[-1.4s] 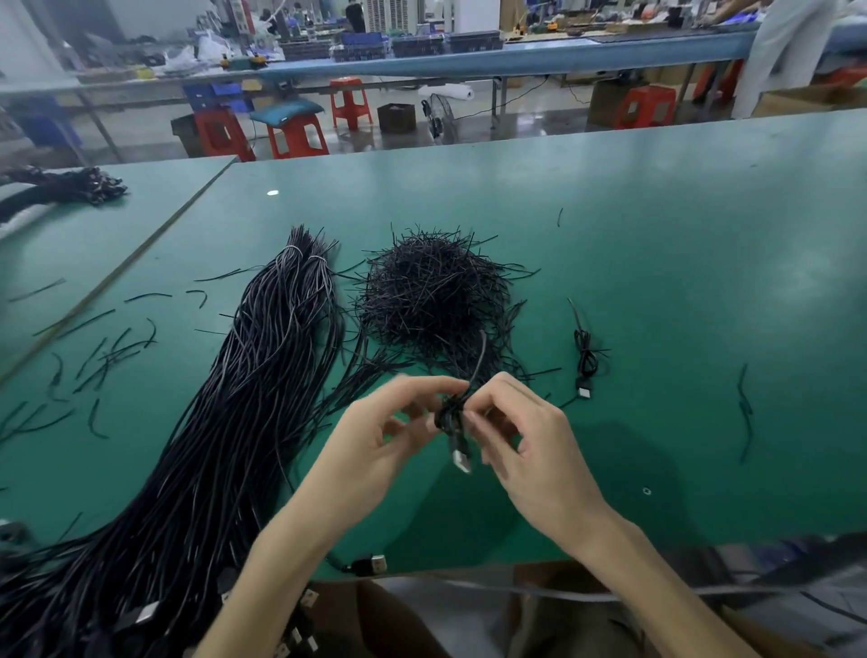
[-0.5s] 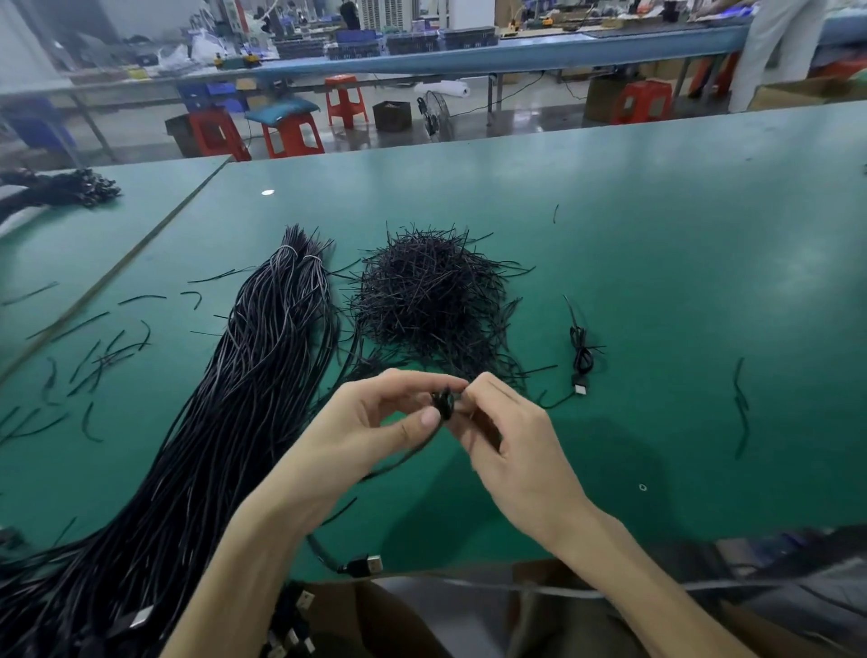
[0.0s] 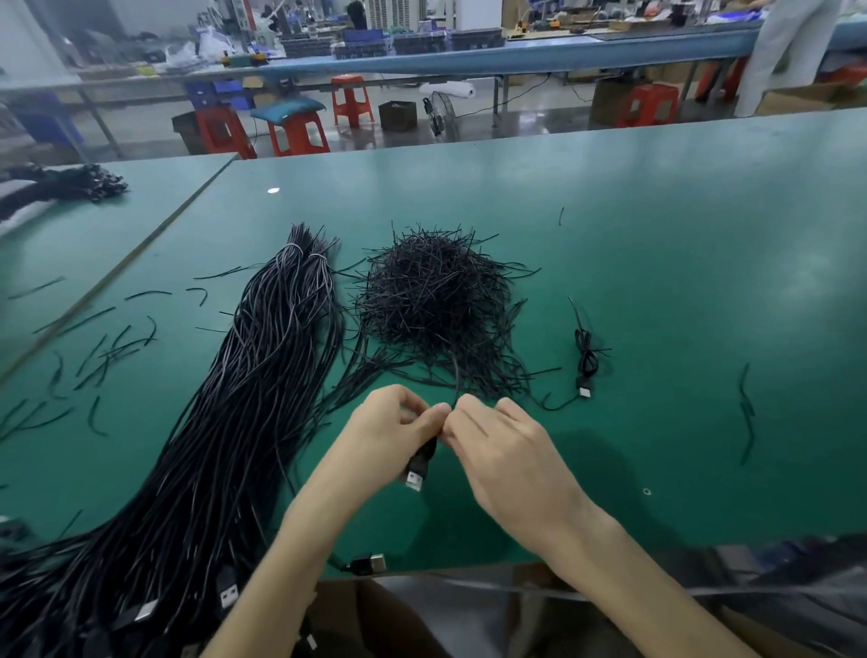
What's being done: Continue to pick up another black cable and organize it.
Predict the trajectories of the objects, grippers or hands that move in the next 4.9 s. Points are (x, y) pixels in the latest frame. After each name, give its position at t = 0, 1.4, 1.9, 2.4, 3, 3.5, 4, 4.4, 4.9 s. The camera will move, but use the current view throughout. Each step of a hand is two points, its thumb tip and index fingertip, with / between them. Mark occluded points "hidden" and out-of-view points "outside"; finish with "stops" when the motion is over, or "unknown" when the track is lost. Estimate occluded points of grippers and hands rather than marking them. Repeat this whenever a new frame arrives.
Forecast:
black USB cable: (431, 441) (576, 349) stops
black USB cable: hidden (338, 397) (362, 393) (416, 409) (419, 439) (425, 458) (454, 402) (376, 408) (393, 390)
left hand: (445, 401)/(430, 419) (337, 386)/(331, 397) (371, 382)/(374, 393) (400, 402)/(422, 406) (311, 328)/(329, 354) (339, 328)/(358, 381) (460, 422)/(471, 446) (330, 339)/(340, 340) (399, 395)/(428, 402)
right hand: (456, 431)/(456, 438) (513, 390)/(509, 354) (420, 427)/(401, 371) (472, 395)/(435, 388) (457, 488)/(473, 502) (472, 441)/(496, 483) (472, 374)/(471, 443) (408, 442)/(439, 498) (415, 364)/(422, 420)

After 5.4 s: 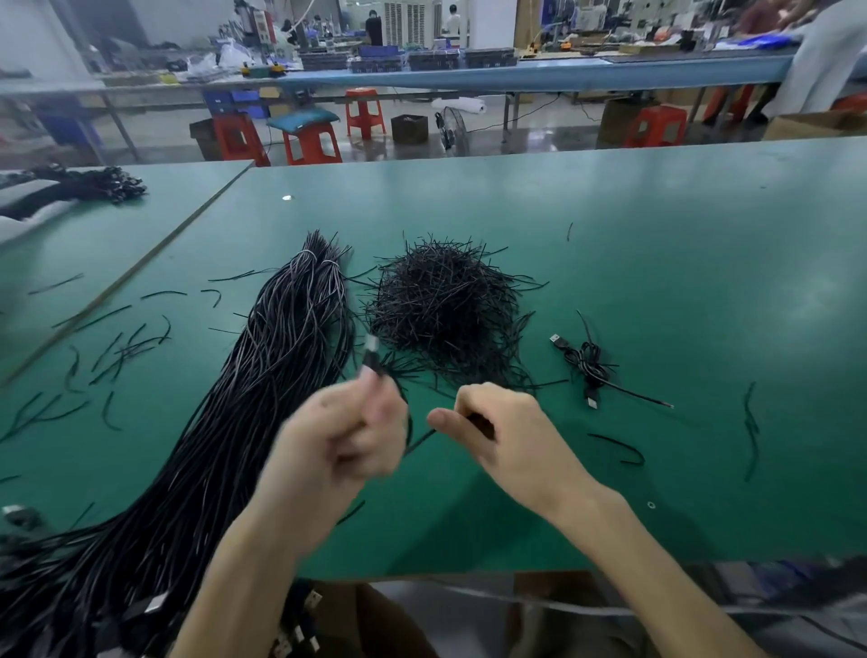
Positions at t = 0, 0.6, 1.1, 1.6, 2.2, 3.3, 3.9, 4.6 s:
black USB cable: (389, 396) (415, 404) (423, 421) (446, 422) (425, 416) (443, 426) (444, 435) (391, 400)
left hand: (380, 375)/(375, 425) (414, 387)/(449, 384) (414, 381)/(440, 399) (455, 393)/(468, 438) (417, 420)/(415, 441) (456, 427)/(449, 430) (438, 429)/(435, 473) (381, 397)/(393, 441)
right hand: (431, 408)/(472, 438) (438, 407)/(435, 400) (432, 424)/(464, 405) (430, 444)/(430, 423) (403, 441)/(406, 407) (487, 452)/(448, 454) (455, 435)/(443, 437) (504, 386)/(506, 388)

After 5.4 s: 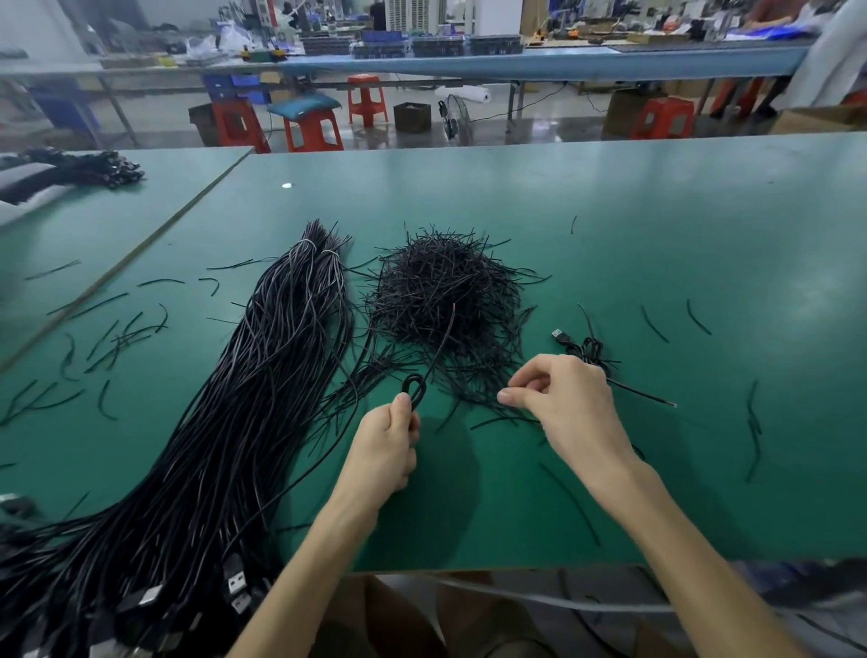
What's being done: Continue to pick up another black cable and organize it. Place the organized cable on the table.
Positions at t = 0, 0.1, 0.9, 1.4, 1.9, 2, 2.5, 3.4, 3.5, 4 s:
black USB cable: (412, 392) (410, 390) (451, 396) (394, 398) (416, 388) (426, 389) (458, 414) (454, 416) (452, 416) (467, 409)
black twist tie: hidden hidden hidden (486, 372) (471, 400) (454, 391) (445, 429) (459, 415) (457, 406) hidden
left hand: (401, 392)/(413, 428) (399, 390)/(411, 425) (436, 388)/(447, 439) (378, 387)/(394, 436) (403, 388)/(414, 429) (413, 387)/(421, 430) (440, 398)/(477, 411) (427, 412)/(447, 418) (424, 412)/(452, 400) (455, 408)/(457, 418)
right hand: (499, 396)/(510, 393) (506, 385)/(518, 380) (453, 402)/(471, 406) (492, 369)/(498, 372) (480, 389)/(481, 391) (457, 393)/(459, 381) (437, 432)/(434, 407) (474, 415)/(479, 421) (475, 409)/(474, 417) (462, 428)/(465, 437)

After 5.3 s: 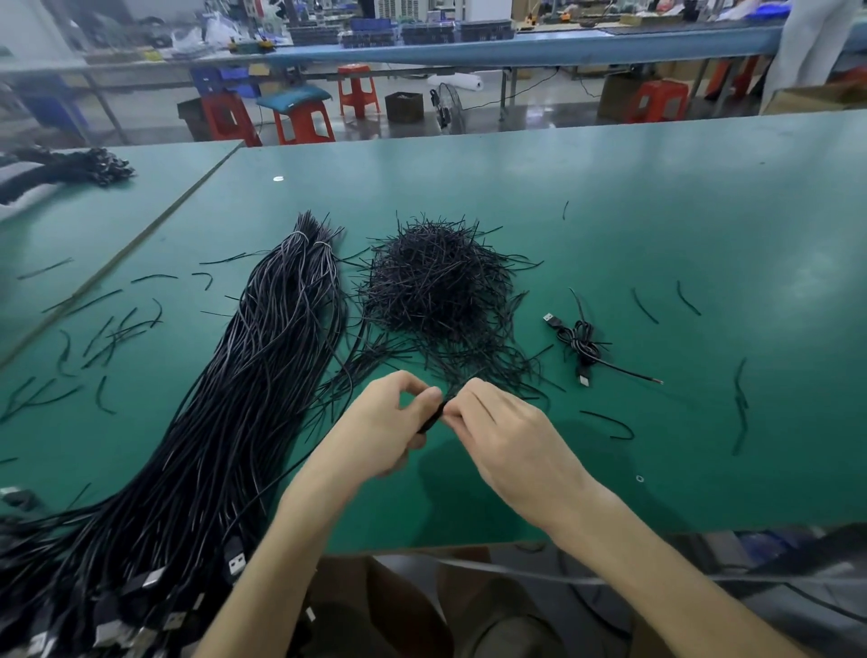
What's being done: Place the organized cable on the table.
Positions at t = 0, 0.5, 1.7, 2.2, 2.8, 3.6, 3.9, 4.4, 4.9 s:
black USB cable: (436, 412) (456, 386) (576, 333) stops
black USB cable: hidden hidden (320, 355) (423, 405) (395, 315) (408, 416) (410, 447) (464, 475) (430, 392)
left hand: (433, 383)/(430, 399) (410, 362)/(418, 387) (323, 350)/(318, 379) (415, 404)/(391, 435) (358, 383)/(380, 395) (377, 372)/(417, 383) (380, 358)/(400, 386) (495, 530)/(484, 582) (432, 385)/(465, 376)
right hand: (454, 408)/(463, 421) (481, 393)/(480, 380) (487, 385)/(479, 354) (449, 403)/(437, 403) (491, 390)/(521, 313) (427, 435)/(425, 455) (419, 455)/(424, 482) (450, 430)/(505, 469) (452, 386)/(462, 444)

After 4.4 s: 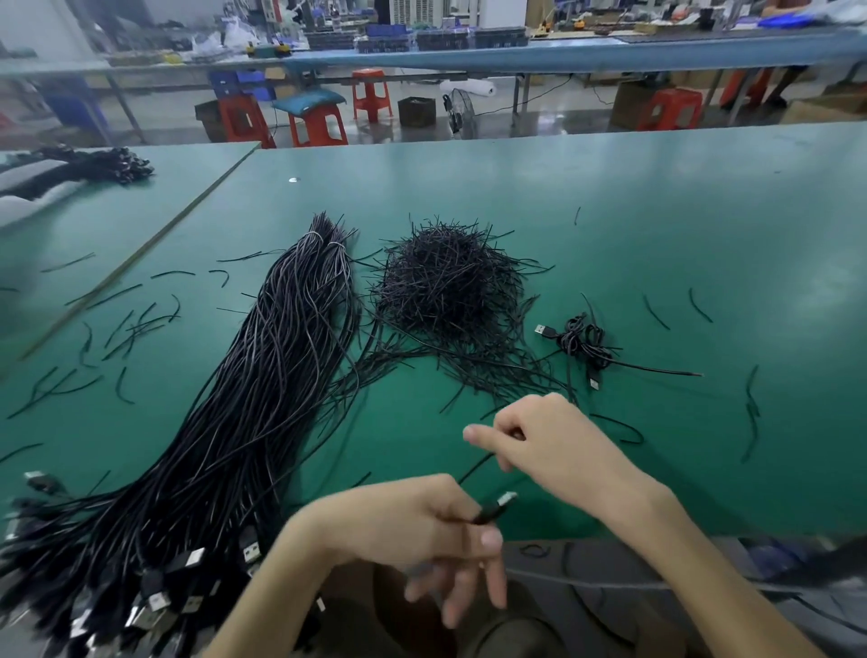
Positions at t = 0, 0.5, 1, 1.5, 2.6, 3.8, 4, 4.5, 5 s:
black USB cable: (474, 471) (443, 388) (444, 459) (412, 406) (418, 402) (451, 403) (448, 409) (462, 414) (455, 410)
left hand: (505, 524)/(492, 576) (445, 382)/(476, 375) (456, 480)/(449, 529) (369, 349)/(397, 357) (396, 357)/(411, 385) (455, 414)/(455, 445) (468, 419)/(470, 456) (465, 414)/(466, 421) (456, 416)/(458, 415)
right hand: (461, 427)/(514, 467) (465, 382)/(473, 440) (461, 419)/(519, 444) (438, 434)/(465, 469) (418, 419)/(434, 418) (430, 432)/(418, 395) (436, 444)/(432, 401) (441, 441)/(448, 398) (458, 429)/(461, 378)

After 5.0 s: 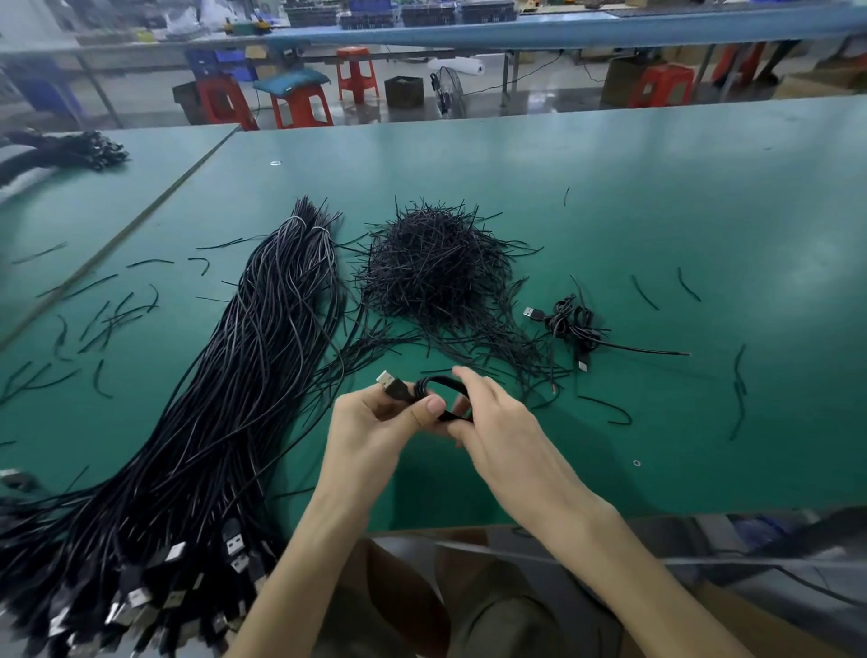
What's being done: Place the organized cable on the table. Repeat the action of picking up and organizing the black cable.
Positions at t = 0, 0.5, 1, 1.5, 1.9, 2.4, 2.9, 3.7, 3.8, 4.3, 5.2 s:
black USB cable: (442, 396) (441, 433) (406, 373) (392, 371) (394, 369) (395, 370) (396, 371) (398, 372) (398, 372) (397, 372) (441, 376)
black twist tie: hidden hidden hidden hidden hidden (469, 368) (462, 374) (470, 373) (470, 372) (462, 367) (447, 390)
left hand: (442, 402)/(445, 401) (436, 423)/(411, 414) (389, 376)/(392, 416) (376, 376)/(397, 408) (377, 374)/(396, 406) (378, 377)/(396, 409) (379, 378)/(396, 409) (379, 377)/(398, 409) (380, 377)/(397, 409) (381, 377)/(397, 412) (423, 370)/(421, 418)
right hand: (445, 416)/(448, 363) (460, 431)/(443, 433) (468, 363)/(484, 318) (477, 356)/(484, 358) (487, 359)/(489, 365) (486, 370)/(484, 373) (473, 381)/(477, 384) (478, 375)/(481, 383) (480, 375)/(481, 382) (475, 365)/(481, 363) (429, 404)/(446, 369)

